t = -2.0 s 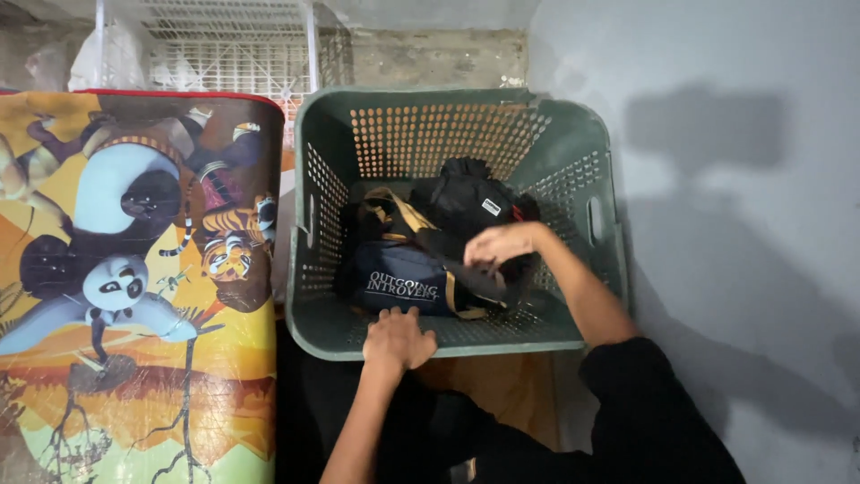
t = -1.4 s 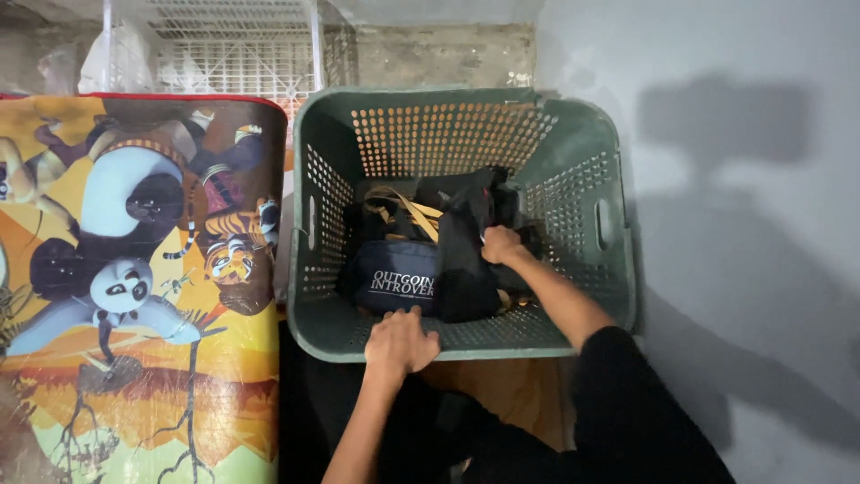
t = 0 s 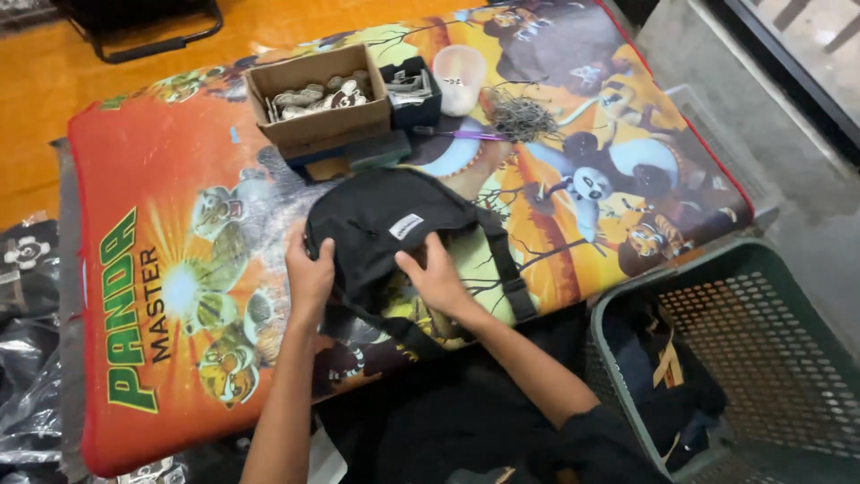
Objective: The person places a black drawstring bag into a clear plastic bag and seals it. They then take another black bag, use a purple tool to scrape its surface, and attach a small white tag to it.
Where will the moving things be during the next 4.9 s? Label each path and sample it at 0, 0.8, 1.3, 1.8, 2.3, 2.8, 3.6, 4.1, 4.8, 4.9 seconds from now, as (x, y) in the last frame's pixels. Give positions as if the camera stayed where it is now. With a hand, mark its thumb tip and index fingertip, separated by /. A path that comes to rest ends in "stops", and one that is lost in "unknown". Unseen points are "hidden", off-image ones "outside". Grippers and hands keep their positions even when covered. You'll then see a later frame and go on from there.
black waist bag with white label: (383, 229) (347, 248) (352, 253) (346, 256) (345, 257) (354, 260) (347, 269) (344, 271) stops
left hand: (329, 239)/(308, 222) (455, 324)/(425, 289) (434, 291)/(435, 297) (439, 305)/(433, 318) (427, 289)/(419, 302) (417, 319)/(405, 306) (356, 343)/(355, 356) (349, 348)/(342, 358) (359, 350)/(339, 320) (358, 356)/(335, 331)
right hand: (397, 260)/(409, 234) (449, 290)/(444, 279) (472, 273)/(458, 245) (445, 271)/(435, 249) (469, 249)/(448, 235) (490, 232)/(479, 208) (453, 286)/(444, 262) (451, 292)/(448, 263) (452, 279)/(443, 252) (454, 281)/(445, 257)

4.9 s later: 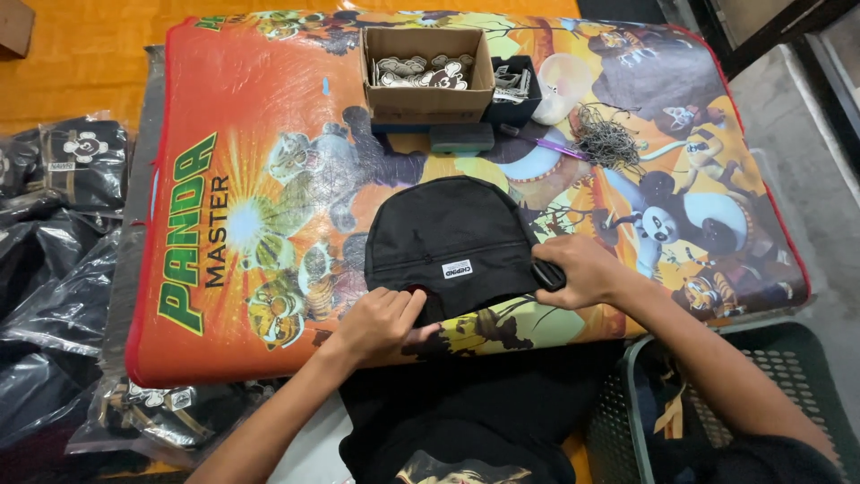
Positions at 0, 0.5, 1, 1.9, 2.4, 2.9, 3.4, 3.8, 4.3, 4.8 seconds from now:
black waist bag with white label: (449, 243) (448, 244) (453, 244) (455, 242) (456, 245) (470, 244) (479, 232) stops
left hand: (435, 324)/(421, 293) (431, 330)/(409, 307) (431, 332)/(411, 311) (452, 314)/(437, 316) (442, 293)/(439, 264) (454, 274)/(445, 277) (451, 317)/(437, 282) (421, 302)/(420, 290) (441, 303)/(425, 280) (436, 290)/(424, 268)
right hand: (540, 291)/(539, 266) (537, 295)/(535, 270) (531, 302)/(547, 278) (503, 283)/(522, 262) (529, 269)/(537, 262) (478, 293)/(488, 285) (478, 264)/(487, 258) (490, 275)/(498, 271) (492, 271)/(500, 271) (497, 273)/(503, 275)

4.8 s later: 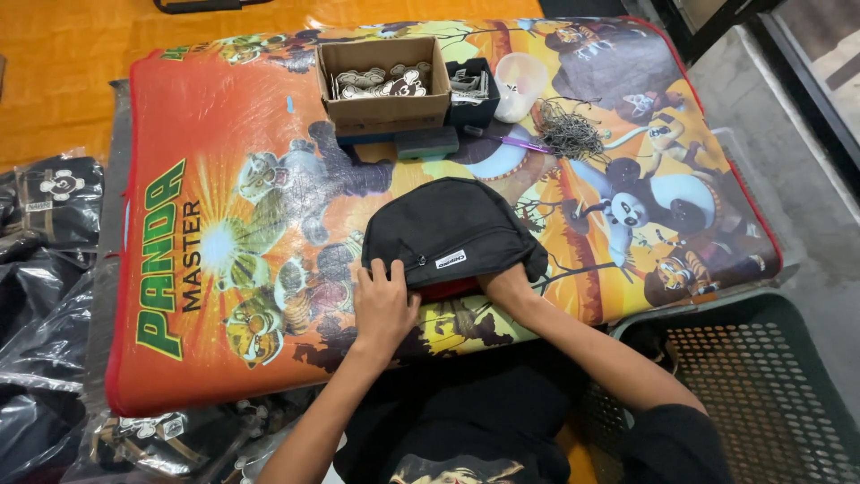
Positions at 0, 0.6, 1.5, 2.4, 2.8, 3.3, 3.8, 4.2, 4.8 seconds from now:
black waist bag with white label: (447, 233) (449, 223) (444, 222) (426, 251) (437, 254) (443, 258) (459, 265) (452, 257) (450, 262)
purple toothbrush: (513, 141) (513, 141) (513, 141) (513, 141) (513, 141) (513, 141) (513, 141) (505, 140) (429, 218)
left hand: (411, 295)/(396, 275) (406, 280)/(403, 271) (404, 289)/(409, 275) (389, 292)/(396, 268) (384, 255)/(388, 239) (403, 238)/(391, 213) (412, 222)/(402, 208) (409, 211)/(394, 215) (391, 213)/(386, 205)
right hand: (473, 273)/(480, 275) (473, 264)/(479, 269) (438, 278)/(441, 271) (449, 285)/(436, 242) (445, 288)/(439, 243) (440, 285)/(434, 237) (482, 183)/(489, 179) (503, 150)/(510, 141) (442, 216)/(450, 218)

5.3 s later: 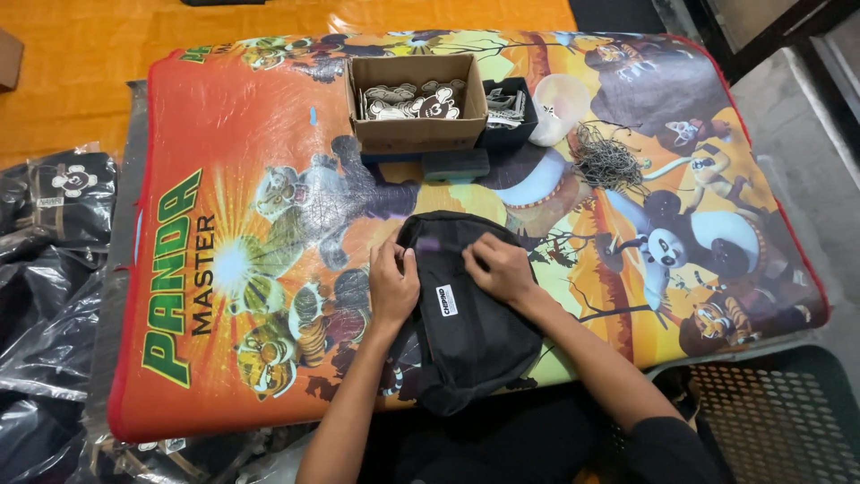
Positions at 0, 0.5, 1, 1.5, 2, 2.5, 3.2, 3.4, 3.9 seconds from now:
purple toothbrush: (451, 247) (462, 316) (465, 289) (464, 344) (457, 327) (465, 396) (526, 364) (539, 353) (568, 310)
left hand: (410, 251)/(406, 258) (412, 252)/(406, 245) (419, 279)/(413, 265) (415, 276)/(407, 277) (420, 318)/(409, 321) (412, 312)/(403, 319) (474, 337)/(487, 306) stops
right hand: (464, 249)/(476, 261) (471, 301)/(488, 306) (477, 289)/(486, 298) (476, 331)/(492, 333) (471, 324)/(481, 337) (478, 378)/(498, 389) (544, 362)/(551, 358) (556, 347)/(563, 343) (585, 314)/(587, 308)

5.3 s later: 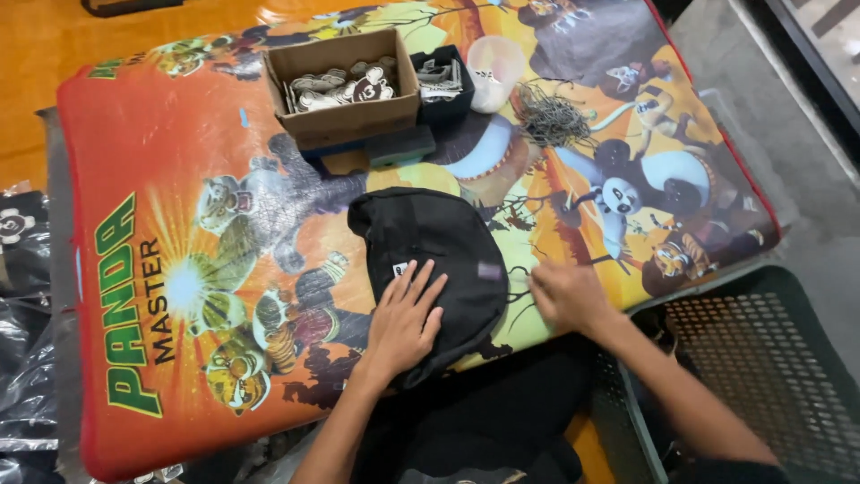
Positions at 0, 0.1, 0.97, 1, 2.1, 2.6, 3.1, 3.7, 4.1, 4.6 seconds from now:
black waist bag with white label: (435, 277) (434, 281) (442, 290) (442, 290) (439, 279) (444, 296) (440, 295) (446, 293) (442, 292) (452, 293)
purple toothbrush: (513, 274) (509, 332) (484, 333) (492, 317) (450, 221) (433, 235) (463, 322) (501, 344) (476, 285) (555, 309)
left hand: (439, 310)/(446, 276) (441, 310)/(444, 274) (422, 317)/(421, 285) (423, 317)/(420, 285) (421, 313)/(416, 281) (403, 291)/(402, 275) (409, 291)/(400, 275) (430, 299)/(401, 268) (411, 290)/(405, 268) (419, 294)/(409, 270)
right hand: (532, 283)/(543, 286) (529, 332)/(543, 335) (514, 336)/(509, 330) (521, 327)/(515, 322) (473, 232)/(474, 224) (456, 243)/(455, 237) (491, 325)/(483, 322) (526, 359)/(526, 353) (496, 299)/(497, 292) (570, 322)/(576, 323)

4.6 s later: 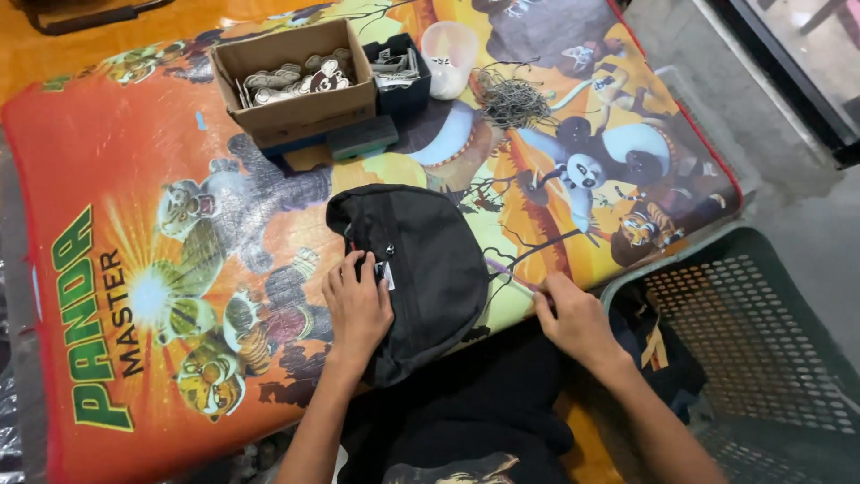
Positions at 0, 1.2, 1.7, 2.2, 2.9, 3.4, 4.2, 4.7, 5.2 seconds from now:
black waist bag with white label: (417, 277) (415, 268) (419, 268) (419, 275) (426, 263) (426, 262) (420, 278) (408, 286) (398, 243)
purple toothbrush: (519, 282) (490, 285) (523, 322) (527, 302) (465, 208) (472, 210) (553, 299) (478, 301) (508, 180)
left hand: (384, 281)/(372, 258) (468, 263)/(456, 276) (481, 271)/(467, 281) (447, 228)/(464, 207) (444, 206)/(453, 207) (449, 203)/(452, 206) (454, 231)/(460, 213) (373, 303)/(384, 283) (358, 289)/(359, 269)
right hand: (534, 294)/(540, 294) (500, 318)/(502, 309) (535, 350)/(535, 343) (537, 329)/(536, 321) (478, 221)/(478, 219) (492, 221)/(491, 220) (545, 314)/(553, 304) (476, 299)/(480, 288) (461, 213)/(492, 213)

